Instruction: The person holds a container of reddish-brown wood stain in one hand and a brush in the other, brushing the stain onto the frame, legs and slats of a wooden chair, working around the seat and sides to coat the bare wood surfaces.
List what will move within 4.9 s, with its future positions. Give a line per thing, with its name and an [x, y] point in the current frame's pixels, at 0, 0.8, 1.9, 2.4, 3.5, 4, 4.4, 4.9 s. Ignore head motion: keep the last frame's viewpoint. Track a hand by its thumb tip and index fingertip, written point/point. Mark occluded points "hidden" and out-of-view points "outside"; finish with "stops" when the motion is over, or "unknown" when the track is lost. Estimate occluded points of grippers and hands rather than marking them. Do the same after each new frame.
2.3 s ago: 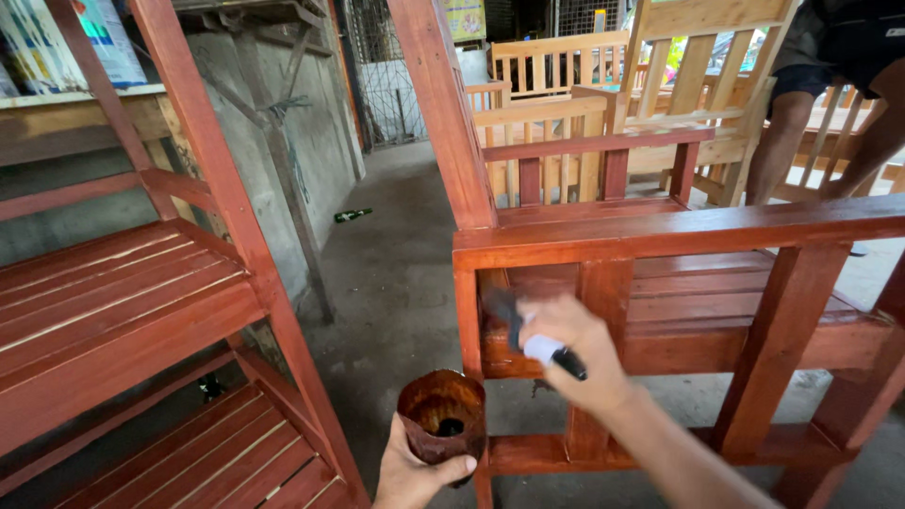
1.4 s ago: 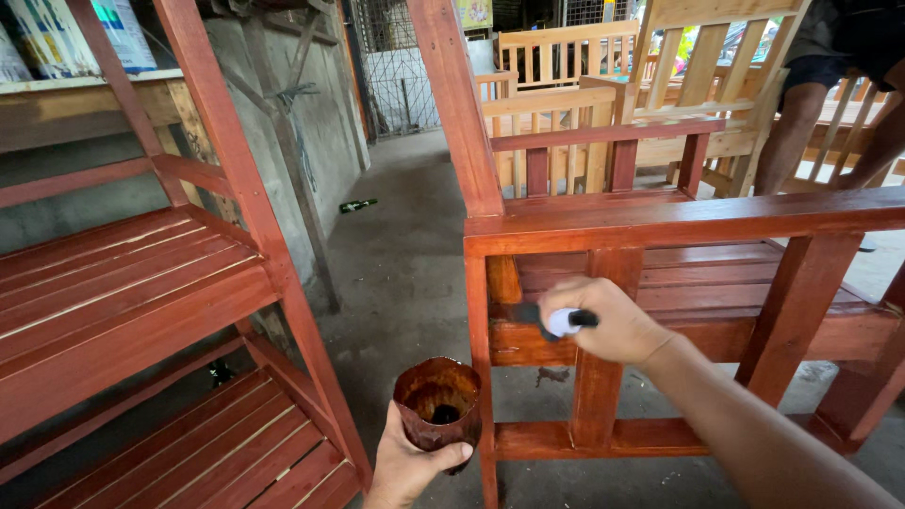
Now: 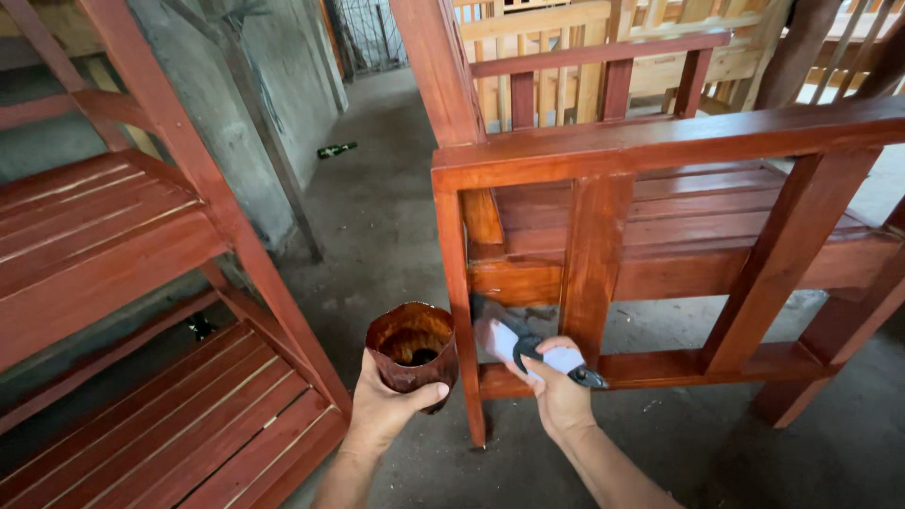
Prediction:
cut plastic container of wood stain: [414, 355] [403, 379] [395, 400] [399, 403] [472, 403] [565, 374] [571, 361] [575, 359]
black brush with white-wrapped handle: [532, 353] [516, 385] [530, 436] [522, 449] [643, 431] [679, 375] [643, 371] [690, 309]
left hand: [441, 388]/[403, 332] [429, 410]/[395, 356] [421, 434]/[381, 382] [426, 436]/[389, 384] [486, 445]/[461, 374] [580, 420]/[554, 345] [589, 403]/[558, 331] [593, 402]/[564, 332]
right hand: [528, 361]/[546, 351] [508, 384]/[519, 379] [529, 439]/[543, 430] [515, 444]/[522, 438] [639, 441]/[643, 429] [690, 390]/[679, 372] [638, 384]/[644, 369] [682, 325]/[695, 312]

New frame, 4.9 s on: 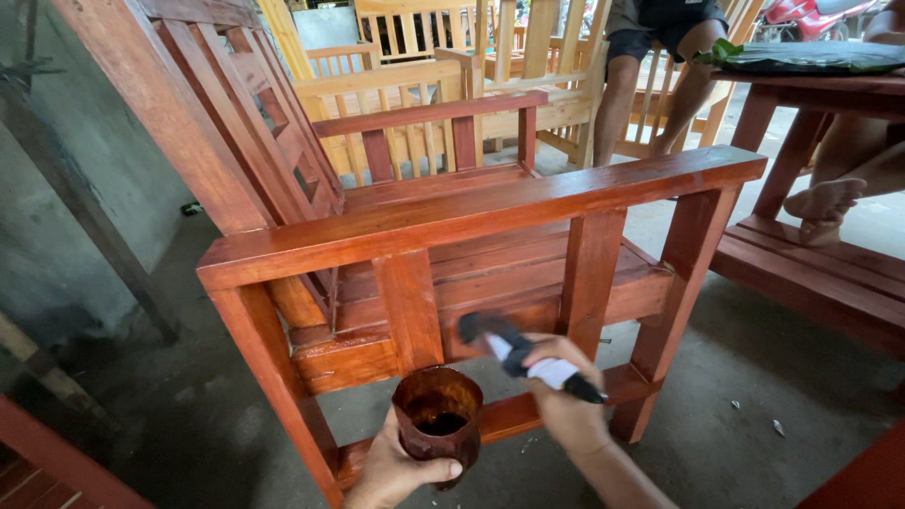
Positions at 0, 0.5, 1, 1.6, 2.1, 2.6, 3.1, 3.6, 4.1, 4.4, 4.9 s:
cut plastic container of wood stain: [438, 421] [424, 424] [408, 432] [401, 439] [398, 437] [396, 437] [400, 439] [396, 441] [386, 436] [386, 439] [383, 415]
black brush with white-wrapped handle: [526, 358] [498, 318] [513, 361] [585, 377] [559, 378] [576, 359] [560, 386] [517, 384] [517, 391] [507, 409] [535, 281]
left hand: [456, 466]/[429, 393] [441, 467]/[415, 392] [423, 477]/[400, 399] [413, 479]/[390, 407] [415, 478]/[390, 406] [411, 480]/[391, 404] [412, 486]/[394, 408] [411, 485]/[390, 406] [400, 481]/[381, 403] [399, 476]/[380, 407] [396, 454]/[381, 373]
right hand: [522, 374]/[529, 361] [485, 327]/[497, 312] [508, 377]/[514, 368] [577, 385]/[581, 377] [555, 390]/[564, 377] [568, 374]/[570, 362] [550, 399]/[553, 391] [515, 396]/[516, 387] [513, 407]/[530, 396] [503, 424]/[513, 409] [535, 280]/[539, 272]

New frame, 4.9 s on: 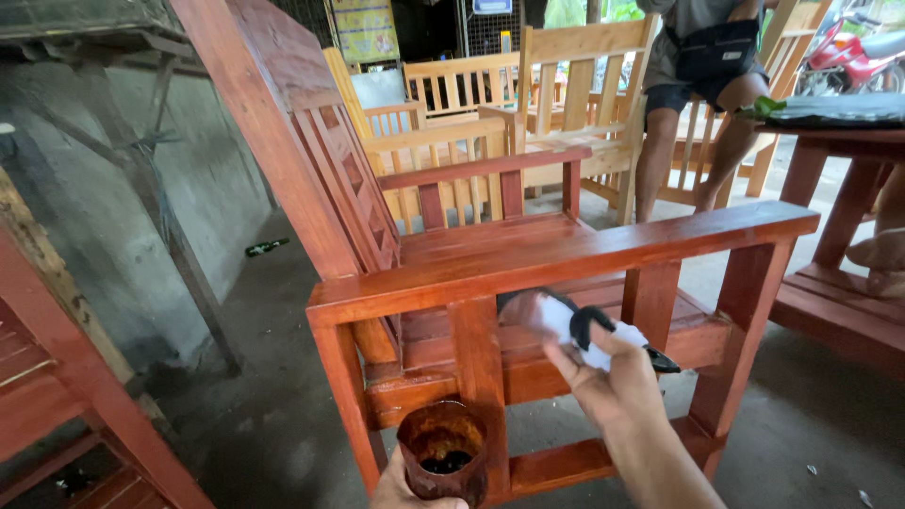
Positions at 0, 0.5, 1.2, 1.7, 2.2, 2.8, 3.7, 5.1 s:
cut plastic container of wood stain: [444, 455] [435, 454] [482, 462] [522, 466] [516, 473] [509, 474] [508, 483] [524, 486]
black brush with white-wrapped handle: [591, 329] [558, 406] [739, 397] [695, 487] [717, 475] [670, 427] [702, 418] [702, 433]
left hand: [458, 495]/[440, 414] [446, 483]/[425, 409] outside/[464, 428] outside/[507, 431] outside/[502, 437] outside/[499, 438] outside/[498, 444] outside/[510, 450]
right hand: [591, 328]/[594, 320] [561, 430]/[561, 423] [732, 414]/[764, 404] [696, 485]/[713, 482] [714, 479]/[732, 471] [669, 406]/[676, 412] [708, 417]/[712, 412] [690, 437]/[696, 427]

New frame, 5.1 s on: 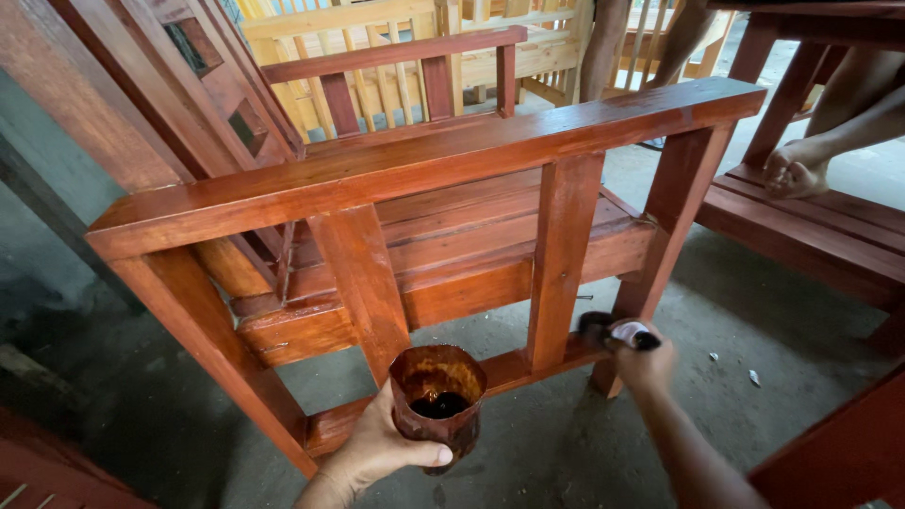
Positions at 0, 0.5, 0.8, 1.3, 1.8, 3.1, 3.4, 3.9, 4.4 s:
cut plastic container of wood stain: [437, 402] [424, 407] [417, 412] [438, 411] [431, 424] [441, 411] [416, 415] [384, 406] [329, 435]
black brush with white-wrapped handle: [619, 332] [620, 359] [607, 313] [520, 335] [593, 298] [609, 346] [635, 333] [618, 368] [465, 341]
left hand: [445, 454]/[426, 367] [432, 458]/[413, 372] [426, 465]/[405, 375] [445, 465]/[423, 375] [440, 478]/[418, 387] [449, 469]/[425, 376] [422, 472]/[395, 380] [390, 464]/[380, 371] [335, 492]/[322, 400]
right hand: [608, 337]/[615, 327] [621, 355]/[619, 347] [597, 318]/[599, 298] [542, 297]/[538, 307] [576, 306]/[576, 283] [608, 345]/[605, 333] [632, 343]/[635, 330] [619, 365]/[620, 353] [463, 341]/[464, 325]

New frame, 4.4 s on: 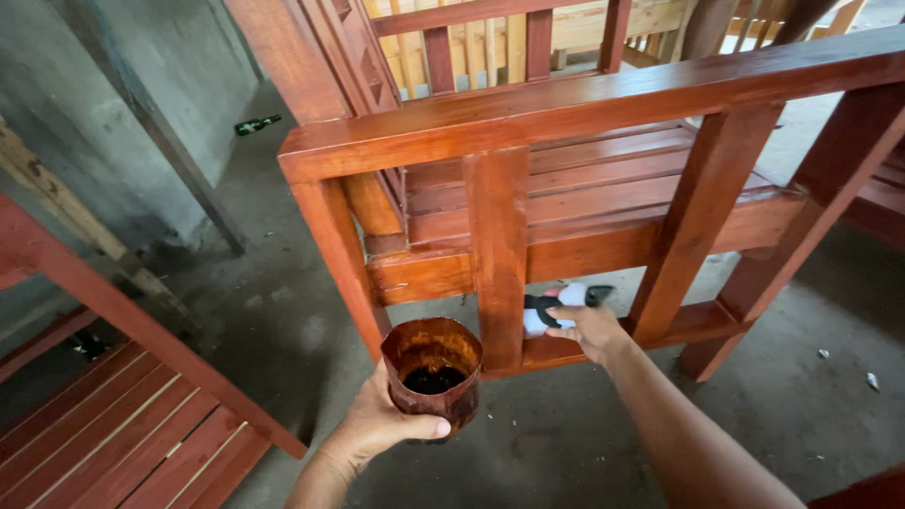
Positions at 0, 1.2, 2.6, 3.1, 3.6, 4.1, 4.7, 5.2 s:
cut plastic container of wood stain: [433, 376] [457, 368] [595, 348] [625, 355] [629, 349] [612, 349] stops
black brush with white-wrapped handle: [552, 307] [569, 340] [648, 356] [697, 350] [800, 304] [827, 267] [801, 273] [778, 315]
left hand: [442, 426]/[422, 344] [467, 419]/[448, 338] [626, 411]/[591, 314] [640, 404]/[626, 322] [646, 374]/[630, 306] [627, 382]/[596, 315] [626, 393]/[604, 311] [622, 389]/[590, 311]
right hand: [551, 306]/[551, 291] [563, 337]/[570, 329] [665, 381]/[639, 363] [721, 368]/[691, 347] [797, 324]/[831, 311] [815, 275]/[837, 269] [783, 284]/[799, 272] [765, 331]/[776, 315]

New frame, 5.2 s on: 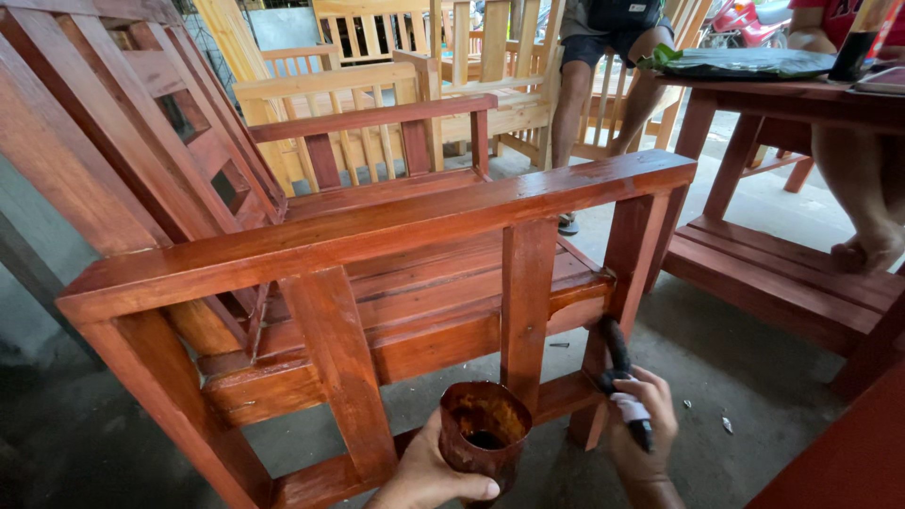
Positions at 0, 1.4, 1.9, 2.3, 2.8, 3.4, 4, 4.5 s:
black brush with white-wrapped handle: [622, 383] [642, 369] [650, 364] [625, 392] [606, 385] [626, 366] [628, 368] [591, 381]
right hand: [616, 398]/[620, 383] [632, 371]/[647, 368] [641, 372]/[651, 363] [615, 397]/[627, 391] [601, 395]/[602, 384] [622, 378]/[628, 371] [618, 370]/[627, 369] [591, 397]/[595, 380]

